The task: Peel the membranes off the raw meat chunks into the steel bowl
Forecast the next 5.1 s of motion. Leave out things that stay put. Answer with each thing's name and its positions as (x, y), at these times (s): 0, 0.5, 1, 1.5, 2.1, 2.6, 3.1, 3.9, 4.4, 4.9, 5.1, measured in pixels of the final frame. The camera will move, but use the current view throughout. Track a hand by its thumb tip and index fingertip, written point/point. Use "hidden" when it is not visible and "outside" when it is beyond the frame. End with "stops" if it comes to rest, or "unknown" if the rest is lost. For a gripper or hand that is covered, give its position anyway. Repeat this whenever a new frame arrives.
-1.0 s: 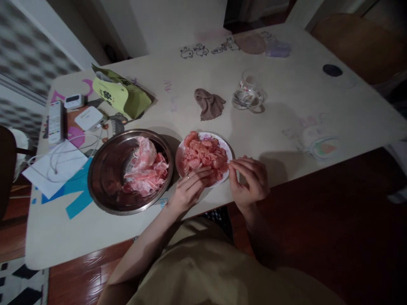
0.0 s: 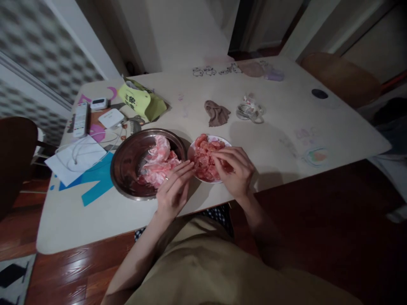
pink raw meat chunk with white membrane: (160, 149) (160, 149) (160, 149) (163, 147) (154, 149) (146, 151) (137, 154) (132, 153) (146, 151) (141, 163) (139, 166)
left hand: (190, 180)/(199, 171) (126, 165)/(129, 157) (140, 147)/(145, 141) (140, 151)/(144, 145) (147, 153)/(149, 146) (141, 152)/(139, 139) (143, 163)/(129, 140) (141, 176)/(147, 170) (141, 165)/(124, 137) (140, 176)/(135, 150) (140, 181)/(135, 154)
right hand: (217, 156)/(211, 156) (163, 166)/(158, 171) (167, 149)/(163, 150) (161, 149)/(167, 140) (172, 155)/(151, 150) (157, 154)/(152, 148) (153, 159)/(136, 144) (156, 149)/(143, 136) (159, 152)/(155, 134) (150, 162)/(133, 144) (149, 166)/(132, 147)

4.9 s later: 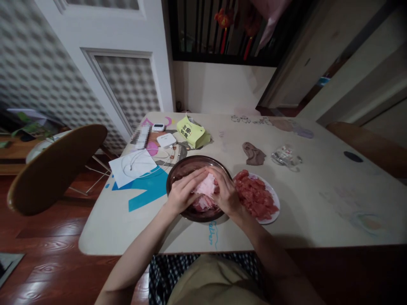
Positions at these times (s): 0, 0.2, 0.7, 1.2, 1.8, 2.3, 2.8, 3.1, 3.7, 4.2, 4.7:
pink raw meat chunk with white membrane: (206, 185) (206, 187) (207, 198) (207, 186) (202, 191) (219, 175) (225, 174) (235, 177) (229, 170) (207, 175) (202, 177)
long pale pink raw meat piece: hidden hidden hidden hidden hidden (199, 178) (201, 172) (197, 166) (201, 177) hidden hidden
left hand: (205, 196)/(207, 173) (206, 201)/(209, 176) (205, 211)/(209, 187) (204, 193)/(207, 173) (209, 204)/(207, 185) (205, 184)/(205, 172) (200, 171)/(198, 165) (191, 159)/(186, 157) (203, 168)/(202, 164) (207, 180)/(207, 168) (205, 179)/(204, 173)
right hand: (208, 185)/(206, 168) (209, 189)/(207, 170) (209, 201)/(204, 184) (213, 180)/(202, 169) (212, 199)/(204, 184) (218, 179)/(212, 163) (223, 177)/(223, 166) (230, 184)/(240, 170) (224, 174)/(229, 161) (208, 178)/(207, 168) (212, 180)/(207, 178)

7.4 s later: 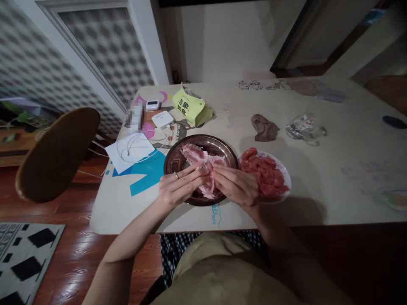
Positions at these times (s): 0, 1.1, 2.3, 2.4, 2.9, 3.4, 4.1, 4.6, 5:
pink raw meat chunk with white membrane: (207, 180) (203, 170) (207, 178) (207, 178) (204, 169) (202, 174) (203, 170) (190, 165) (197, 169)
left hand: (196, 183)/(208, 179) (210, 190)/(206, 157) (205, 179)/(207, 161) (205, 179)/(208, 162) (201, 174)/(210, 158) (192, 176)/(207, 164) (204, 198)/(220, 192) (193, 167)/(186, 161) (200, 171)/(199, 152)
right hand: (216, 182)/(210, 174) (213, 183)/(207, 173) (223, 161)/(217, 155) (222, 160)/(217, 154) (211, 168)/(213, 153) (214, 180)/(207, 171) (229, 173)/(229, 165) (219, 169)/(214, 161) (206, 175)/(200, 164)

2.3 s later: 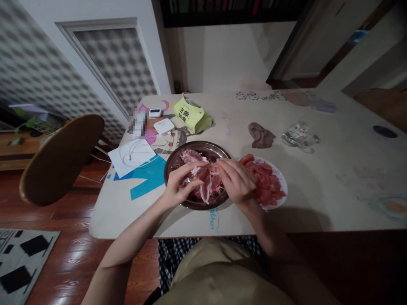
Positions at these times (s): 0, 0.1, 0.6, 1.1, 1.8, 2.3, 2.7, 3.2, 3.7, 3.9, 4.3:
pink raw meat chunk with white membrane: (205, 181) (206, 182) (202, 173) (201, 178) (201, 174) (189, 170) (196, 173) (206, 175) (205, 176) (205, 176) (200, 171)
left hand: (204, 183)/(206, 165) (203, 183)/(206, 166) (199, 178)/(208, 162) (191, 180)/(205, 168) (202, 201)/(217, 195) (193, 172)/(186, 166) (199, 175)/(197, 157) (204, 178)/(208, 168) (201, 178)/(204, 171) (200, 178)/(204, 170) (201, 185)/(203, 164)
right hand: (220, 166)/(215, 160) (220, 165)/(214, 159) (210, 172)/(210, 157) (212, 184)/(206, 175) (226, 178)/(225, 169) (217, 173)/(212, 165) (204, 179)/(198, 168) (213, 171)/(208, 166) (209, 176)/(203, 172) (206, 177)/(203, 173) (203, 175)/(203, 168)

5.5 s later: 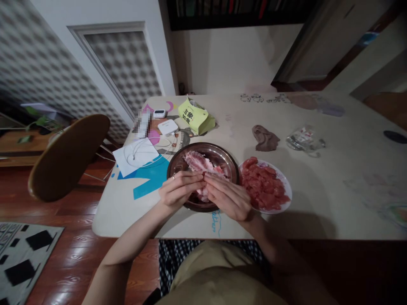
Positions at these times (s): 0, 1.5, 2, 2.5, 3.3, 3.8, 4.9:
pink raw meat chunk with white membrane: (203, 182) (207, 183) (206, 187) (209, 192) (202, 176) (203, 180) (204, 183)
left hand: (197, 188)/(205, 183) (200, 202)/(216, 193) (201, 203)/(216, 202) (201, 194)/(215, 191) (198, 177)/(199, 174) (198, 176)/(203, 177) (199, 182)/(206, 184)
right hand: (209, 192)/(203, 186) (216, 205)/(212, 200) (220, 200)/(213, 197) (215, 200)/(215, 195) (220, 178)/(208, 172) (213, 181)/(206, 175) (212, 190)/(208, 181)

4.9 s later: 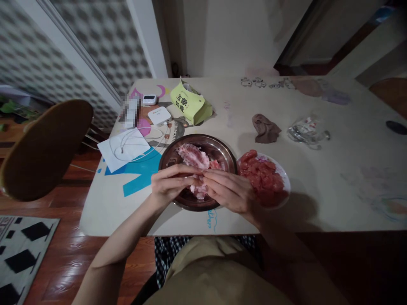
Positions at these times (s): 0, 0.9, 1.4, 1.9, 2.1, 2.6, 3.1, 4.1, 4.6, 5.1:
pink raw meat chunk with white membrane: (198, 182) (198, 177) (198, 177) (201, 174) (201, 174) (203, 176) (196, 179) (194, 180) (191, 172) (190, 173)
left hand: (193, 182)/(201, 184) (209, 192)/(205, 161) (201, 180)/(205, 155) (192, 177)/(205, 160) (192, 177)/(206, 161) (189, 181)/(205, 166) (189, 182)/(200, 170) (186, 181)/(199, 174) (184, 177)/(191, 167) (191, 177)/(190, 164)
right hand: (208, 188)/(203, 181) (206, 176)/(201, 171) (202, 183)/(196, 177) (206, 175)/(204, 166) (209, 178)/(200, 169) (210, 176)/(206, 167) (202, 180)/(201, 167) (228, 163)/(217, 156) (208, 174)/(198, 166) (200, 177)/(196, 164)

